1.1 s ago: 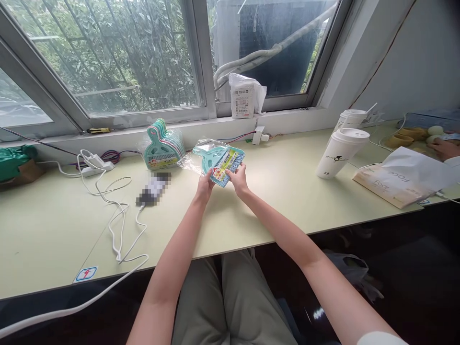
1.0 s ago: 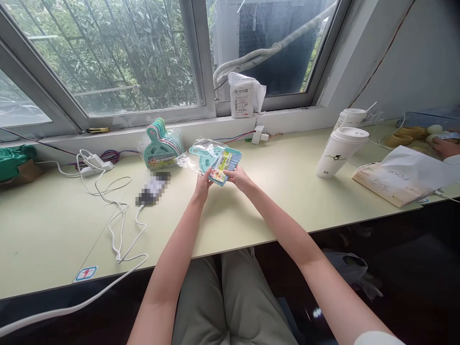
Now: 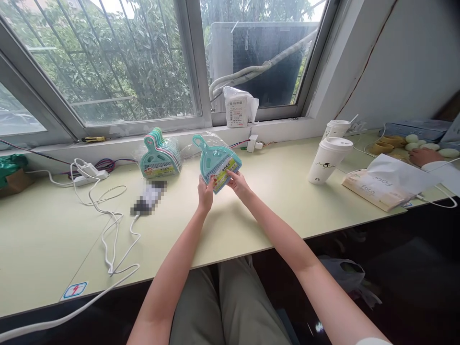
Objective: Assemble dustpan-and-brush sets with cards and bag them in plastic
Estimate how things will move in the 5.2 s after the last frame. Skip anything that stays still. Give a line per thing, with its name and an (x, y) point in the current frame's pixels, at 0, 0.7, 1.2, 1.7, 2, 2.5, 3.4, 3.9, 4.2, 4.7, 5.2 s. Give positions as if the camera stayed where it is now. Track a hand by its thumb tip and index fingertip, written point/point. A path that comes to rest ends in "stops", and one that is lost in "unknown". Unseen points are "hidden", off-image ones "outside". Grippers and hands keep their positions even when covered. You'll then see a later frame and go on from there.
teal dustpan-and-brush set with card in clear plastic bag: (218, 162) (220, 162) (220, 163) (222, 165) (222, 166) (217, 163) (209, 166) (214, 164) (214, 164) (215, 164) (213, 167)
left hand: (214, 176)/(210, 172) (219, 179)/(214, 173) (219, 176)/(215, 170) (221, 180)/(214, 172) (220, 181)/(214, 172) (215, 181)/(221, 179) (206, 178)/(203, 173) (211, 178)/(209, 172) (211, 177)/(209, 172) (212, 178)/(210, 172) (208, 178)/(206, 173)
right hand: (226, 170)/(228, 169) (228, 168)/(232, 167) (228, 169)/(231, 168) (237, 164)/(238, 167) (237, 163)/(238, 167) (225, 172)/(230, 169) (220, 175)/(223, 172) (226, 170)/(228, 169) (225, 170)/(227, 167) (225, 172)/(229, 170) (224, 176)/(226, 173)

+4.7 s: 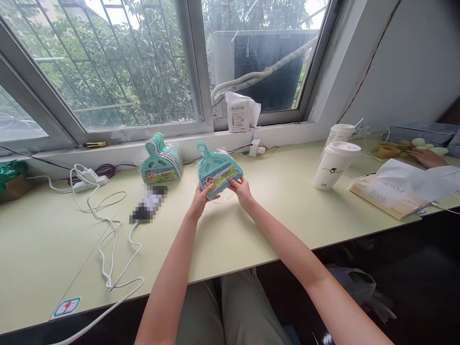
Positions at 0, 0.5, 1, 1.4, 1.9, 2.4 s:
teal dustpan-and-brush set with card in clear plastic bag: (218, 170) (215, 173) (207, 174) (212, 181) (218, 182) (225, 173)
left hand: (215, 184)/(212, 178) (211, 184)/(208, 179) (201, 186)/(201, 181) (205, 191)/(207, 188) (213, 198)/(212, 187) (210, 190)/(210, 188)
right hand: (228, 177)/(232, 175) (226, 182)/(229, 178) (228, 183)/(223, 173) (230, 180)/(228, 184) (231, 186)/(231, 178) (236, 185)/(237, 179)

